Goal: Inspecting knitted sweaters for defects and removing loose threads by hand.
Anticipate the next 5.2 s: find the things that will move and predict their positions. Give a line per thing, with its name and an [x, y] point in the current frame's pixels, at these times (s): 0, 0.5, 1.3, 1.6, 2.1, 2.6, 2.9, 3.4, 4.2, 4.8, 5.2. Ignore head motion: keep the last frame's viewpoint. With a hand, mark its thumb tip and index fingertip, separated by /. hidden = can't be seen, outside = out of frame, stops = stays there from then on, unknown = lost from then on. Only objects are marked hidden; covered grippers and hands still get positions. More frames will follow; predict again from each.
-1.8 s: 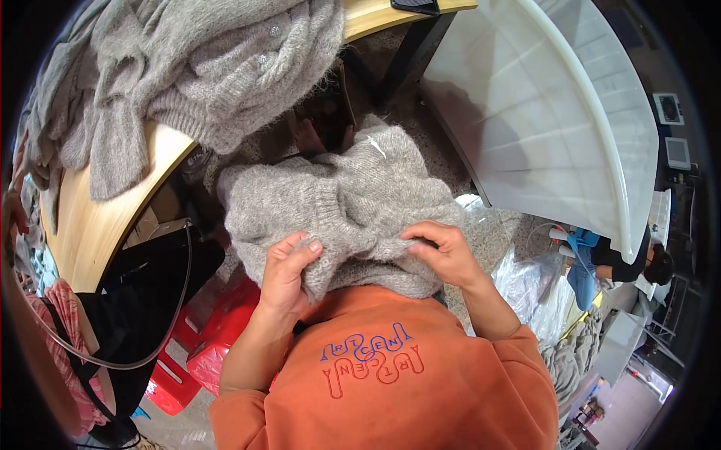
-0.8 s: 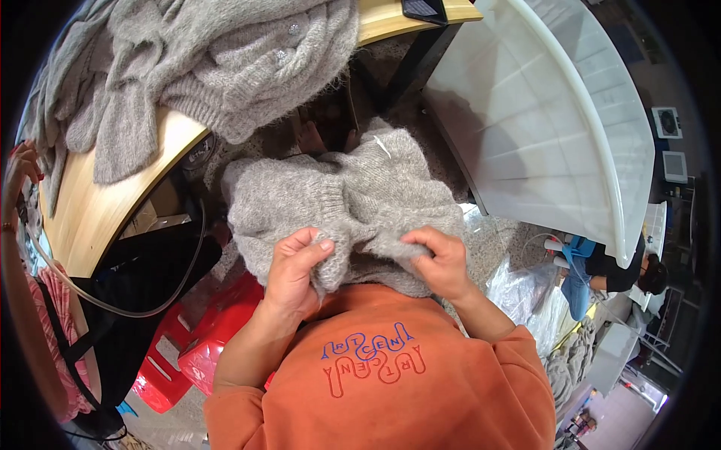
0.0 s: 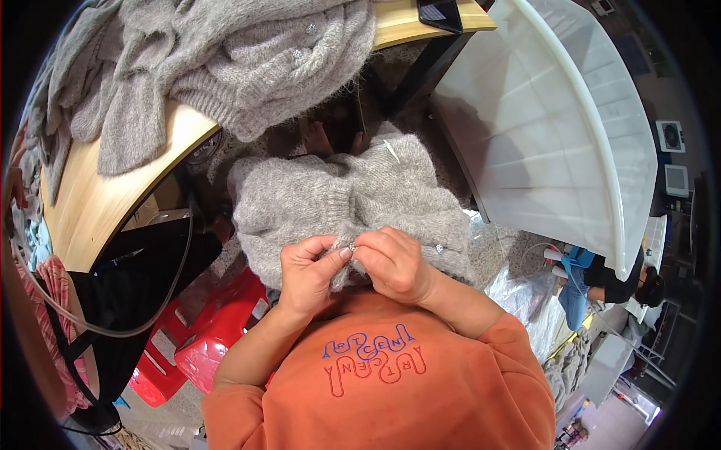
left hand: [348, 252]/[349, 241] [342, 255]/[343, 246] [336, 255]/[341, 250] [331, 262]/[337, 249] [287, 306]/[292, 291] [387, 247]/[374, 214] [366, 235]/[373, 217] [277, 261]/[287, 251] [257, 267]/[242, 240] [359, 253]/[367, 233] [370, 263]/[380, 237]
right hand: [364, 262]/[361, 252] [359, 254]/[351, 252] [361, 259]/[355, 246] [405, 241]/[398, 223] [468, 211]/[460, 194] [462, 206]/[460, 197] [467, 204]/[461, 192] [456, 197]/[450, 186] [452, 209]/[446, 195] [453, 225]/[455, 203] [407, 256]/[403, 248]

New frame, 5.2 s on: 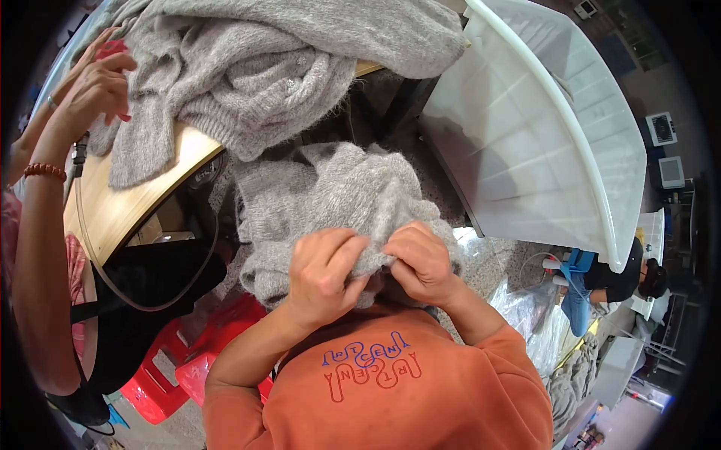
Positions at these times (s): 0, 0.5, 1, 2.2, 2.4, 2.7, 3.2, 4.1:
left hand: [358, 267]/[364, 240] [377, 270]/[375, 265] [349, 254]/[349, 252] [379, 270]/[383, 267] [378, 275]/[380, 267] [375, 277]/[376, 270] [367, 270]/[367, 267] [356, 271]/[355, 266]
right hand: [392, 259]/[386, 251] [388, 262]/[383, 261] [422, 271]/[427, 247] [395, 280]/[396, 271] [397, 272]/[389, 267] [400, 277]/[385, 270] [391, 273]/[388, 265] [377, 267]/[374, 259]

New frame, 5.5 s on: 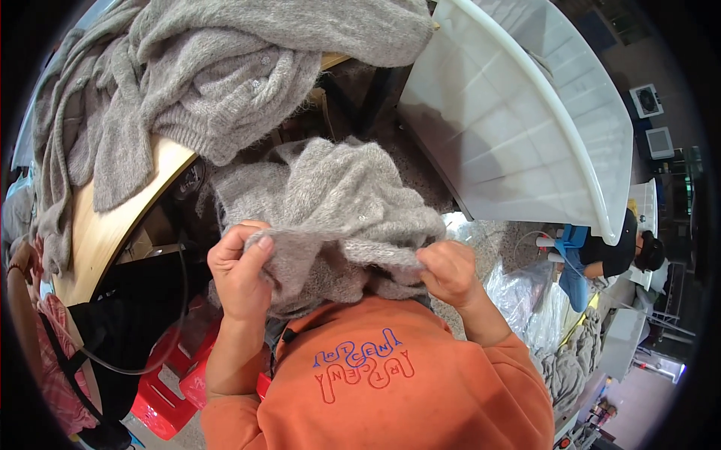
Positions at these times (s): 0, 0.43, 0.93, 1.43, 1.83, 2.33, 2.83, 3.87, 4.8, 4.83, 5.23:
grey fuzzy knitted cardigan: [329, 219] [327, 219] [328, 215] [326, 212] [327, 212] [328, 214] [327, 214] [317, 222] [314, 214] [309, 212] [535, 60]
left hand: [271, 245]/[271, 245] [261, 256]/[260, 257] [282, 257]/[285, 255] [353, 265]/[354, 267] [349, 268]/[353, 267] [343, 275]/[346, 265] [334, 271]/[342, 261] [291, 284]/[273, 258] [314, 272]/[307, 241] [308, 270]/[301, 243] [624, 112]/[629, 79]
right hand: [425, 260]/[428, 257] [414, 268]/[416, 250] [423, 271]/[425, 263] [377, 278]/[373, 277] [371, 271]/[365, 268] [380, 273]/[358, 260] [374, 276]/[359, 261] [385, 254]/[388, 199] [361, 288]/[351, 270] [354, 282]/[346, 263] [484, 214]/[476, 192]

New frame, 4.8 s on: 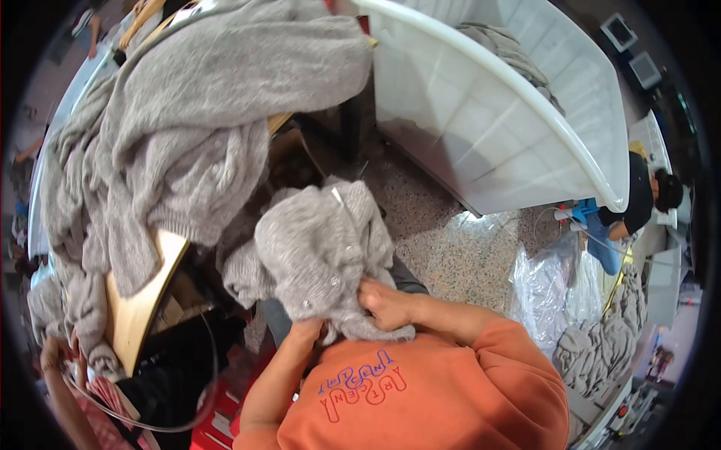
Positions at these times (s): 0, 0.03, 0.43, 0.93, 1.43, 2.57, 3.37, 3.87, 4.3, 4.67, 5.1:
grey fuzzy knitted cardigan: [319, 256] [313, 256] [481, 39] [477, 102] stops
grey fuzzy knitted cardigan: hidden hidden hidden [23, 267] [23, 267] [346, 216] [301, 295] [299, 313] [301, 322] [318, 313] [330, 328]
left hand: [324, 314]/[311, 288] [318, 313]/[307, 291] [579, 69]/[574, 22] [210, 87]/[178, 64] [167, 118]/[159, 119] [305, 377]/[288, 370] [241, 354]/[240, 349] [305, 396]/[295, 395] [273, 323]/[265, 294] [332, 296]/[335, 280] [274, 221]/[280, 219]
right hand: [361, 325]/[350, 309] [351, 322]/[340, 306] [469, 224]/[458, 202] [398, 267]/[391, 262] [391, 270]/[387, 265] [433, 202]/[418, 192] [375, 305]/[362, 297] [353, 264]/[348, 228] [353, 299]/[340, 284] [392, 321]/[376, 303] [506, 364]/[493, 373]

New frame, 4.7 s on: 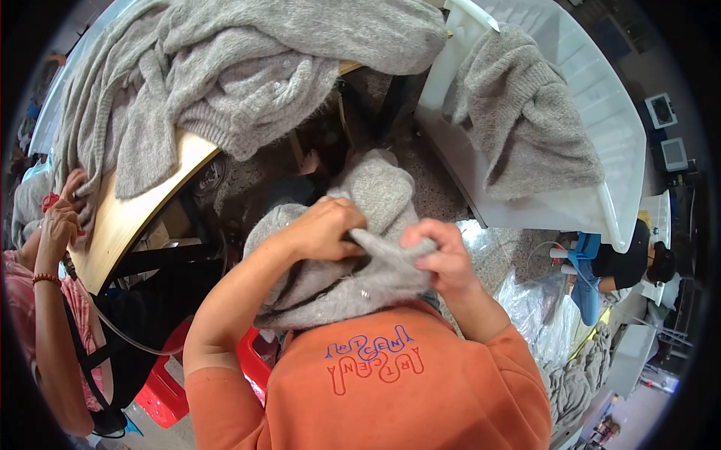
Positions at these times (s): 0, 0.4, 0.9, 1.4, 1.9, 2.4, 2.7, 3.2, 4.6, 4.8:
grey fuzzy knitted cardigan: [344, 253] [367, 263] [271, 342] [466, 277] [361, 248] [335, 191] [335, 230] [344, 222] [338, 215] [339, 214]
left hand: [351, 246]/[360, 231] [314, 155]/[321, 156] [152, 10]/[138, 7] [440, 193]/[431, 171] [316, 271]/[314, 212] [246, 201]/[209, 184] [320, 296]/[314, 267] [338, 263]/[348, 250] [342, 244]/[347, 243] [340, 249]/[344, 244]
right hand: [423, 275]/[410, 254] [532, 333]/[520, 340] [573, 259]/[575, 237] [567, 269]/[573, 252] [399, 269]/[390, 262] [458, 208]/[456, 204] [422, 238]/[412, 233] [354, 279]/[353, 251] [360, 256]/[350, 246] [366, 253]/[351, 245]

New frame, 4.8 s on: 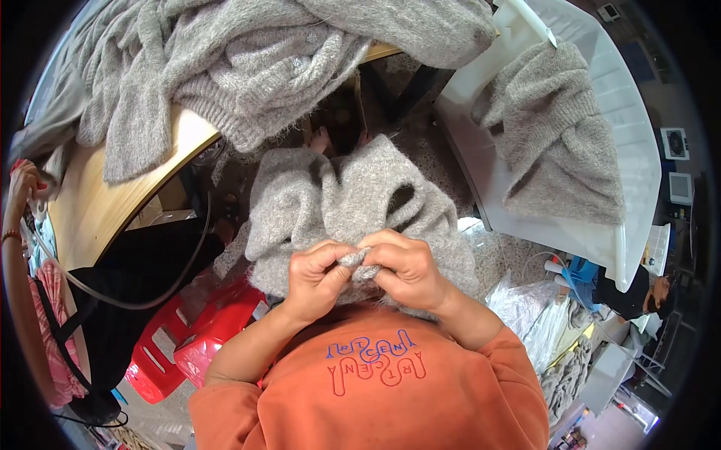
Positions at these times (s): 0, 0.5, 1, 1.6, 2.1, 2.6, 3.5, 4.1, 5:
left hand: [355, 262]/[359, 257] [342, 260]/[351, 250] [340, 261]/[350, 251] [339, 267]/[350, 256] [342, 269]/[352, 259] [350, 259]/[355, 252] [356, 267]/[362, 261] [345, 275]/[355, 261] [343, 272]/[358, 258]
right hand: [382, 270]/[369, 262] [377, 261]/[365, 244] [378, 262]/[375, 249] [380, 271]/[372, 258] [383, 262]/[379, 253] [387, 264]/[369, 247] [380, 279]/[369, 269] [385, 269]/[369, 254] [378, 272]/[374, 258]

